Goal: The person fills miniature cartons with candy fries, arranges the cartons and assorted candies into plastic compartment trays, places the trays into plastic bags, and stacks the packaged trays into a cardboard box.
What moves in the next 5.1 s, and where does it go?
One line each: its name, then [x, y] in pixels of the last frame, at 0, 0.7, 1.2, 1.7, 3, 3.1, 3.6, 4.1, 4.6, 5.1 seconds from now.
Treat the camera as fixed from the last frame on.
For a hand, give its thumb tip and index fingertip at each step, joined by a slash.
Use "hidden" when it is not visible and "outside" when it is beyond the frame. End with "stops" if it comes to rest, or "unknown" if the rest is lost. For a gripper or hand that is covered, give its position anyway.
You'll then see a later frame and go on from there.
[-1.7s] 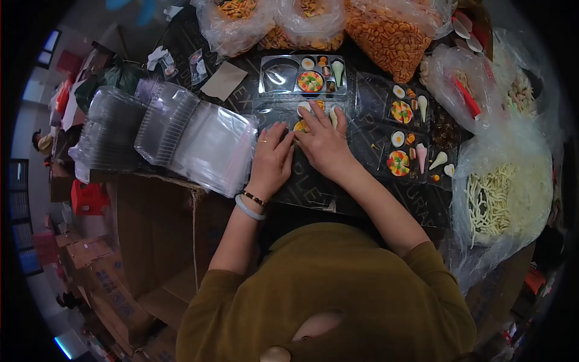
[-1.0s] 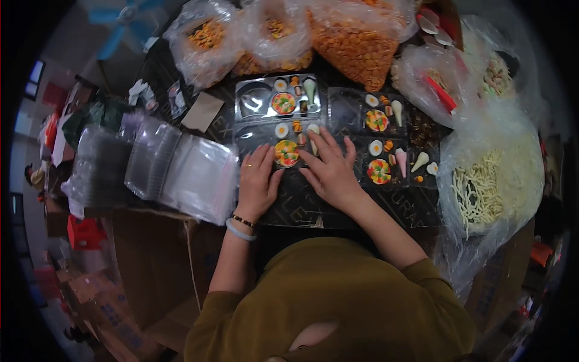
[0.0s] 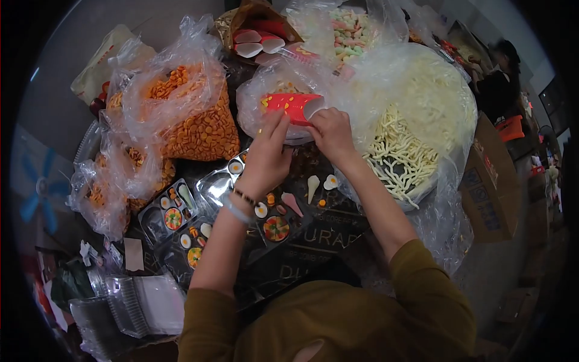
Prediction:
red miniature fry carton: [309, 109] [331, 117] [366, 157] [361, 124] [351, 136] [350, 135] [382, 134] [370, 160] [374, 157] [363, 158]
large plastic bag of candy fries: [409, 131] [409, 131] [409, 131] [405, 128] [411, 143] stops
bunch of candy fries: hidden hidden hidden hidden hidden hidden [390, 142] [420, 142] [387, 159] [374, 160]
left hand: [291, 149]/[291, 118] [316, 131]/[320, 94] [371, 156]/[365, 146] [365, 125]/[357, 115] [358, 140]/[349, 134] [358, 138]/[349, 132] [384, 141]/[379, 122] [371, 156]/[361, 151] [377, 149]/[369, 142] [368, 151]/[360, 144]
right hand: [309, 129]/[311, 122] [343, 112]/[343, 113] [392, 144]/[389, 142] [435, 103]/[447, 92] [395, 129]/[401, 117] [395, 126]/[398, 114] [398, 150]/[401, 141] [415, 134]/[413, 130] [390, 156]/[384, 146] [400, 154]/[401, 152]

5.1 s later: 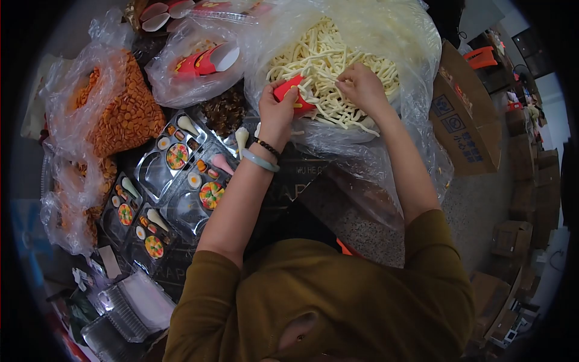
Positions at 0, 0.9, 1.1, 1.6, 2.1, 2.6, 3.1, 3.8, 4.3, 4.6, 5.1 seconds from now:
red miniature fry carton: [293, 95] [302, 93] [289, 94] [296, 88] [299, 97] [292, 102] [294, 107] [281, 124] [257, 141] [210, 164] [142, 189]
bunch of candy fries: [308, 94] [315, 89] [306, 90] [309, 97] [317, 95] [307, 100] [303, 111] [292, 120] [274, 145] hidden hidden
left hand: [296, 86]/[288, 81] [307, 86]/[295, 78] [298, 81]/[284, 81] [302, 78]/[293, 79] [302, 83]/[304, 80] [295, 90]/[292, 88] [295, 90]/[292, 92] [280, 110]/[271, 108] [264, 130]/[249, 125] [213, 154]/[203, 153] [152, 196]/[128, 191]
right hand: [340, 83]/[342, 81] [315, 98]/[315, 95] [311, 97]/[310, 86] [304, 90]/[310, 87] [320, 77]/[318, 63] [345, 72]/[348, 63] [302, 105]/[303, 98] [293, 115]/[294, 110] [285, 138]/[284, 128] [233, 164]/[227, 160] [146, 185]/[147, 181]

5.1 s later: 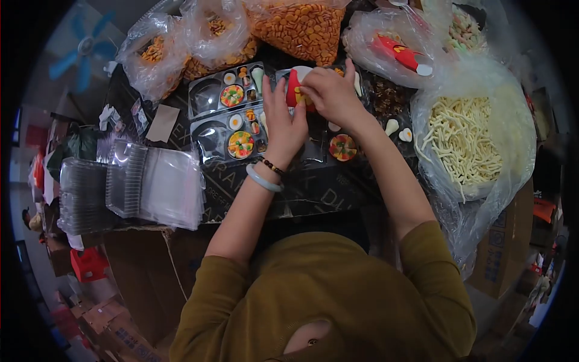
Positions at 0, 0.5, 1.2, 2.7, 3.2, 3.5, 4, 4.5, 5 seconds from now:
red miniature fry carton: [299, 89] [306, 98] [310, 94] hidden [299, 92] stops
red miniature fry carton: hidden hidden hidden [423, 77] [437, 133] [432, 133] [447, 138] [437, 138] [434, 142]
stack of red fry cartons: [402, 54] [402, 54] [402, 54] [388, 48] [399, 53] stops
bunch of candy fries: hidden hidden hidden hidden hidden [460, 128] [454, 134] [444, 143] [443, 152]
left hand: [301, 102]/[283, 78] [306, 100]/[298, 72] [308, 99]/[306, 75] [405, 84]/[420, 57] [438, 136]/[430, 115] [435, 136]/[428, 119] [448, 134]/[444, 128] [443, 133]/[438, 126] [443, 138]/[436, 129]
right hand: [306, 90]/[307, 88] [303, 83]/[301, 75] [343, 145]/[343, 142] [438, 88]/[437, 92] [460, 131]/[473, 130] [457, 132]/[461, 127] [464, 134]/[464, 129] [444, 146]/[444, 140] [448, 164]/[452, 161]

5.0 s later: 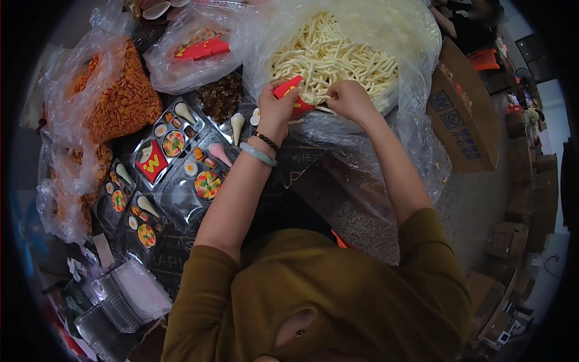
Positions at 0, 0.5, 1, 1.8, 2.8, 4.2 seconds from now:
red miniature fry carton: [293, 98] [297, 94] [291, 90] [279, 95] [237, 125] [175, 220]
bunch of candy fries: [312, 97] [309, 84] [301, 79] [289, 96] [233, 125] [161, 239]
left hand: [297, 87]/[287, 83] [297, 82]/[290, 79] [288, 78]/[285, 77] [280, 79]/[273, 81] [227, 117]/[223, 120] [161, 229]/[156, 226]
right hand: [328, 103]/[332, 95] [314, 72]/[314, 70] [316, 79]/[312, 66] [286, 91]/[281, 82] [241, 118]/[241, 113] [180, 232]/[174, 230]

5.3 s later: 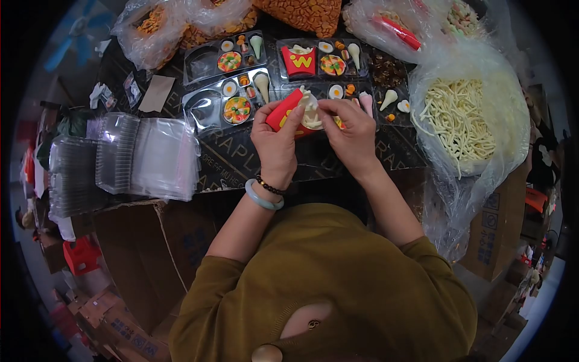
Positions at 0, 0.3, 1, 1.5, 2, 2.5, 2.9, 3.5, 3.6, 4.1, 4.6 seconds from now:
red miniature fry carton: [292, 113] [291, 111] [316, 123] [315, 103] [310, 103] stops
red miniature fry carton: hidden hidden hidden hidden hidden [424, 58] [432, 68] [429, 110] [430, 109] [438, 110] [439, 113]
bunch of candy fries: [310, 111] [305, 101] hidden hidden [308, 91] stops
left hand: [298, 107]/[281, 102] [289, 104]/[282, 102] [322, 132]/[307, 99] [329, 118]/[315, 86] [398, 34]/[419, 18] [414, 61]/[431, 41] [412, 60]/[431, 43] [432, 111]/[426, 96] [433, 111]/[427, 99] [441, 110]/[436, 101] [443, 109]/[437, 100]
right hand: [323, 112]/[324, 102] [305, 120]/[303, 106] [312, 105]/[308, 101] [416, 39]/[421, 45] [408, 41]/[412, 43] [427, 66]/[427, 74] [443, 79]/[441, 85] [447, 115]/[452, 115] [453, 117]/[456, 113] [451, 120]/[453, 115] [444, 117]/[444, 116]

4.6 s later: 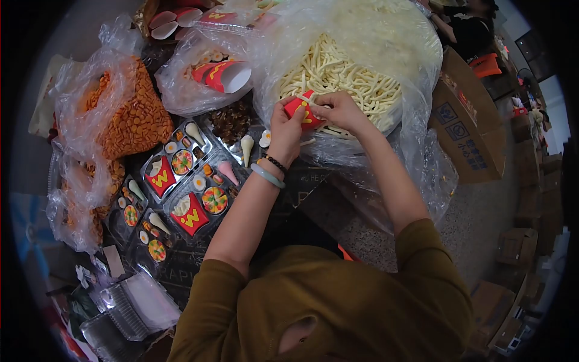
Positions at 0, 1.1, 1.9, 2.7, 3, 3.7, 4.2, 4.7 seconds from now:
red miniature fry carton: [304, 110] [303, 113] [293, 116] [266, 128] [238, 149] [137, 253] [117, 263] [124, 229]
bunch of candy fries: [309, 100] [318, 110] [310, 109] [278, 119] [231, 157] [141, 246] [115, 254] hidden
left hand: [303, 105]/[294, 99] [311, 105]/[297, 101] [295, 106]/[287, 102] [261, 117]/[262, 113] [234, 142]/[228, 137] [132, 248]/[129, 249] [113, 263]/[116, 261] [124, 229]/[110, 223]
right hand: [312, 110]/[314, 105] [339, 118]/[340, 109] [312, 94]/[307, 88] [341, 105]/[342, 87] [250, 149]/[248, 142] [152, 245]/[146, 243] [125, 265]/[127, 261] [118, 225]/[121, 224]

